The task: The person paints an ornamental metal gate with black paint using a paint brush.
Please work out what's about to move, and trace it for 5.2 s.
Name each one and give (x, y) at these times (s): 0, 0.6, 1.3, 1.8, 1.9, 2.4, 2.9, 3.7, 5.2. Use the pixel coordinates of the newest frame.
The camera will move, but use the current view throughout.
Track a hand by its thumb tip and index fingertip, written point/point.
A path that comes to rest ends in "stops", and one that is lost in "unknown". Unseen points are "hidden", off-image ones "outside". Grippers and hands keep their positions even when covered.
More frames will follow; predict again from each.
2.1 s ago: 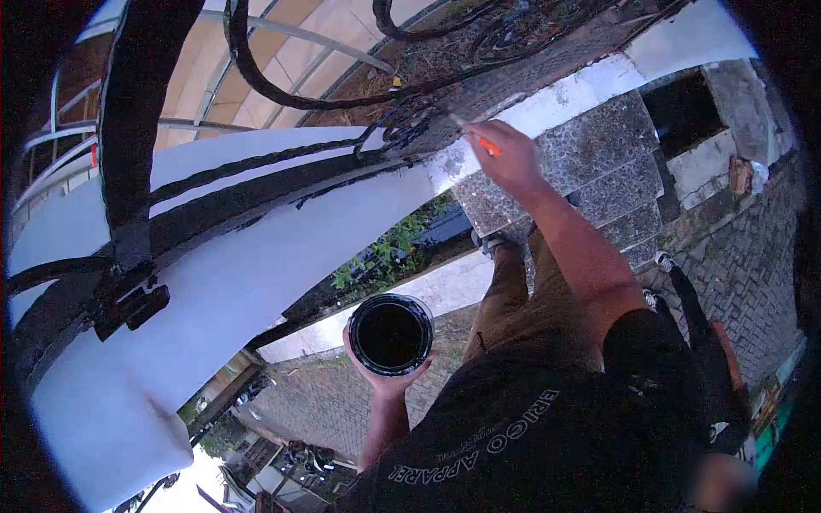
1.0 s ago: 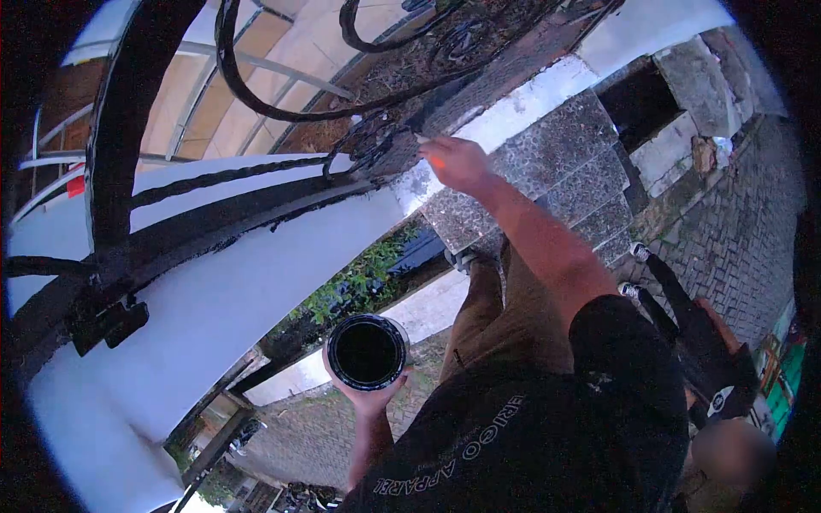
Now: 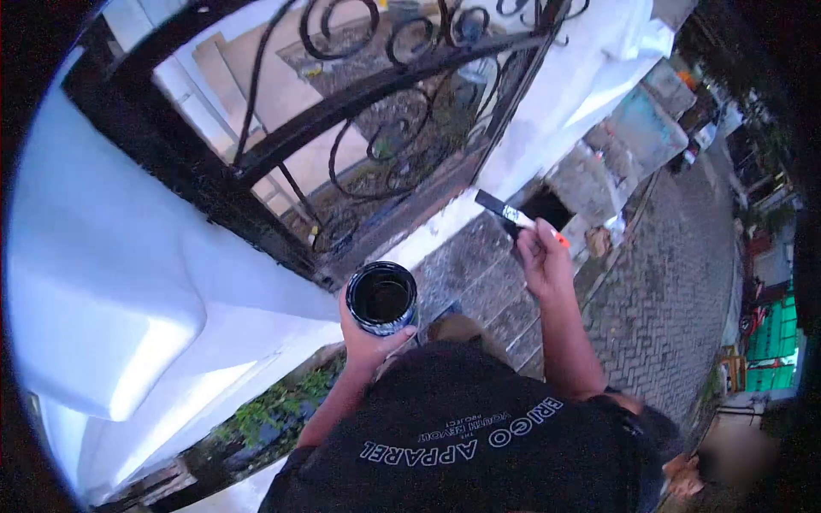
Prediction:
blue can of black paint: (381, 299) (374, 298) (403, 264) (500, 183) (509, 178) (506, 175) (466, 229) (427, 252) (511, 197)
paint brush with orange-tipped handle: (520, 218) (445, 292) (477, 210) (544, 146) (550, 144) (556, 160) (480, 158) (469, 166) (547, 157)
left hand: (416, 328)/(357, 277) (397, 321)/(339, 277) (419, 289)/(373, 252) (521, 205)/(473, 171) (532, 198)/(482, 168) (535, 190)/(477, 167) (499, 241)/(433, 223) (463, 262)/(394, 248) (532, 215)/(489, 182)
right hand: (544, 222)/(535, 222) (452, 288)/(452, 277) (489, 192)/(489, 190) (554, 133)/(550, 133) (561, 139)/(557, 135) (570, 155)/(564, 149) (479, 161)/(478, 154) (468, 171)/(466, 168) (558, 151)/(554, 152)

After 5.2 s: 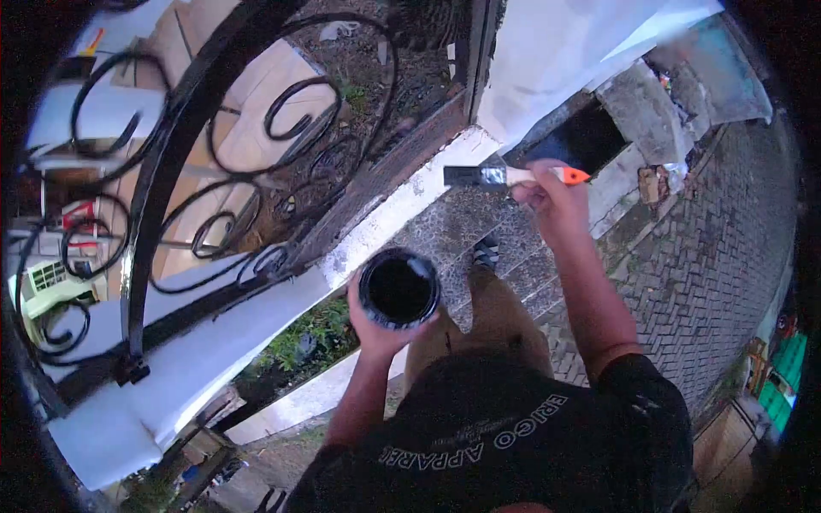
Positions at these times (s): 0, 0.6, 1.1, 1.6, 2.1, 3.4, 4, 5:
blue can of black paint: (399, 289) (354, 361) (383, 310) (424, 261) (375, 301) (376, 306) (382, 295) (386, 296)
paint brush with orange-tipped handle: (513, 176) (379, 389) (498, 272) (520, 133) (416, 136) (469, 101) (490, 88) (468, 86)
left hand: (434, 318)/(364, 265) (374, 369)/(312, 349) (415, 336)/(334, 299) (477, 290)/(374, 253) (423, 320)/(338, 292) (422, 325)/(332, 293) (431, 319)/(342, 281) (430, 319)/(345, 281)
right hand: (539, 166)/(534, 163) (376, 393)/(384, 384) (520, 253)/(516, 249) (548, 127)/(542, 127) (424, 133)/(418, 125) (463, 108)/(468, 98) (487, 86)/(488, 84) (470, 104)/(458, 87)

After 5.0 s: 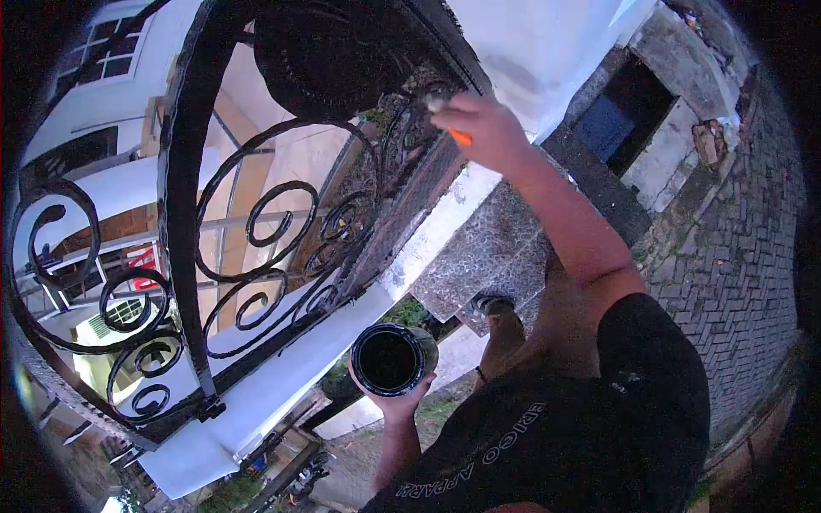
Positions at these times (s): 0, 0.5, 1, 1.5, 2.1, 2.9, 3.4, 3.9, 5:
blue can of black paint: (391, 359) (398, 353) (398, 352) (392, 358) (391, 357) (389, 355) (390, 359) (379, 379) (366, 377)
paint brush with orange-tipped handle: (445, 118) (455, 113) (467, 113) (454, 99) (436, 124) (468, 115) (458, 96) (476, 256) (428, 394)
right hand: (454, 137)/(433, 124) (461, 133)/(443, 122) (466, 132)/(459, 118) (462, 116)/(446, 107) (446, 154)/(428, 145) (470, 122)/(463, 113) (457, 98)/(456, 92) (519, 265)/(507, 245) (429, 396)/(435, 395)

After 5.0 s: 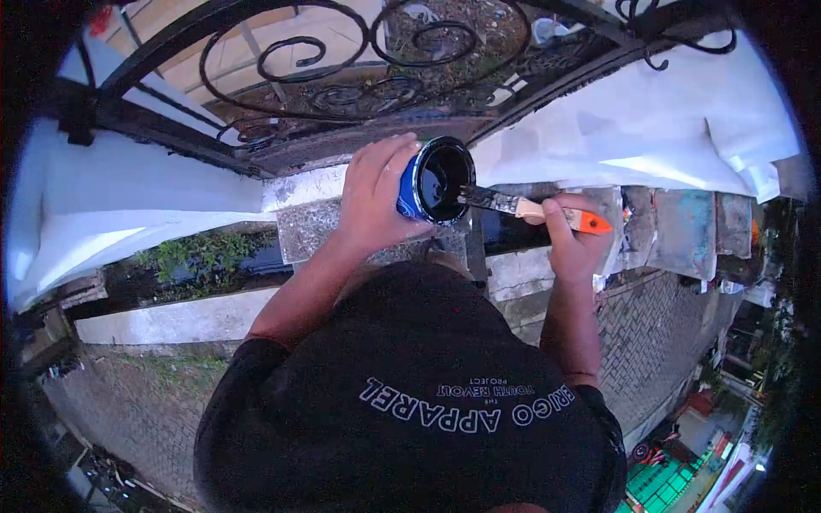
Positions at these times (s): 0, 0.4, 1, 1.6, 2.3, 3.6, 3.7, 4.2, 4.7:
blue can of black paint: (435, 181) (462, 172) (420, 172) (355, 183) (360, 187) (353, 210) (358, 208) (359, 207) (347, 210)
paint brush with orange-tipped handle: (529, 209) (531, 219) (532, 155) (491, 125) (499, 129) (489, 121) (478, 125) (492, 124) (512, 119)
left hand: (427, 216)/(416, 143) (456, 208)/(447, 136) (441, 215)/(391, 142) (377, 218)/(331, 156) (381, 224)/(331, 160) (376, 247)/(326, 182) (381, 246)/(331, 180) (384, 246)/(332, 179) (371, 247)/(318, 183)
right hand: (546, 204)/(550, 206) (546, 254)/(539, 238) (541, 162)/(537, 159) (487, 134)/(489, 123) (492, 137)/(499, 124) (498, 125)/(494, 121) (487, 126)/(483, 123) (478, 126)/(481, 118) (511, 119)/(512, 116)

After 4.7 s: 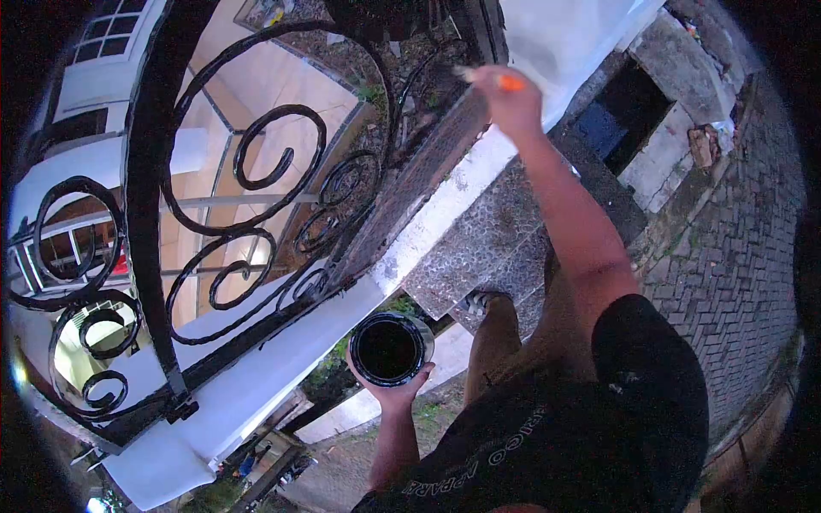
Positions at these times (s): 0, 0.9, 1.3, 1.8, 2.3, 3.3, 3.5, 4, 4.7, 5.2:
blue can of black paint: (389, 349) (408, 338) (416, 336) (414, 338) (395, 348) (364, 365) (353, 389) (384, 384) (354, 428) (360, 427)
paint brush with orange-tipped handle: (480, 77) (496, 72) (501, 65) (496, 76) (453, 105) (462, 123) (544, 130) (400, 492) (353, 502) (400, 426)
left hand: (431, 369)/(350, 341) (456, 353)/(367, 331) (468, 352)/(369, 328) (466, 359)/(368, 331) unknown
right hand: (478, 78)/(476, 72) (501, 65)/(497, 65) (504, 56)/(503, 59) (490, 75)/(491, 74) (458, 116)/(447, 105) (463, 151)/(453, 138) (551, 133)/(553, 122) outside (368, 509)/(350, 505) (385, 431)/(383, 417)

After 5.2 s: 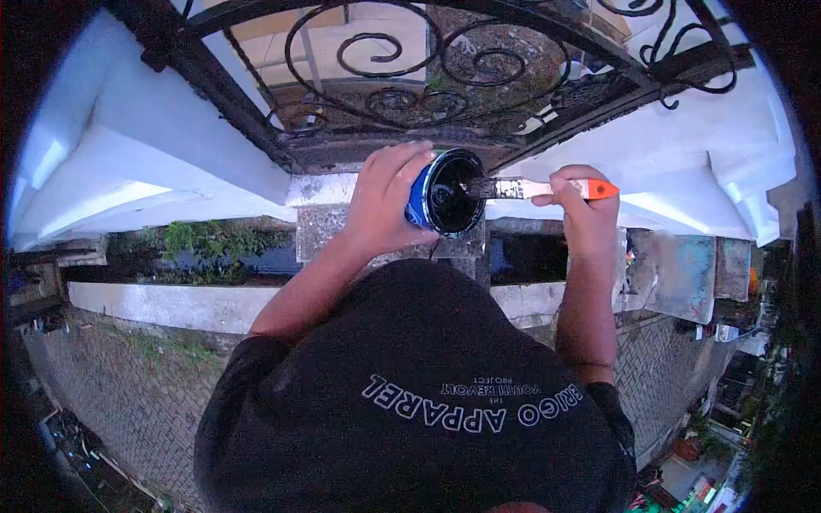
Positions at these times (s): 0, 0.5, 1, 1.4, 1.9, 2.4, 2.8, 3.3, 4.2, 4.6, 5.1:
blue can of black paint: (445, 192) (518, 192) (548, 190) (506, 188) (408, 194) (394, 193) (417, 196) (424, 202) (424, 203) (426, 200) (468, 186)
paint brush with orange-tipped handle: (536, 190) (594, 205) (623, 240) (582, 217) (533, 165) (522, 159) (526, 153) (526, 158) (491, 156) (490, 162) (536, 193)
left hand: (437, 225)/(433, 155) (513, 230)/(505, 157) (556, 229)/(530, 159) (524, 231)/(479, 157) (426, 237)/(390, 163) (414, 230)/(372, 163) (434, 230)/(401, 171) (439, 235)/(404, 172) (436, 236)/(406, 170) (437, 237)/(410, 170) (462, 211)/(461, 157)
right hand: (553, 179)/(553, 174) (612, 201)/(607, 195) (631, 264)/(632, 257) (599, 227)/(592, 218) (529, 167)/(536, 158) (525, 169)/(519, 158) (529, 163)/(523, 152) (520, 163)/(519, 156) (490, 163)/(490, 157) (490, 163)/(490, 156) (542, 195)/(546, 190)

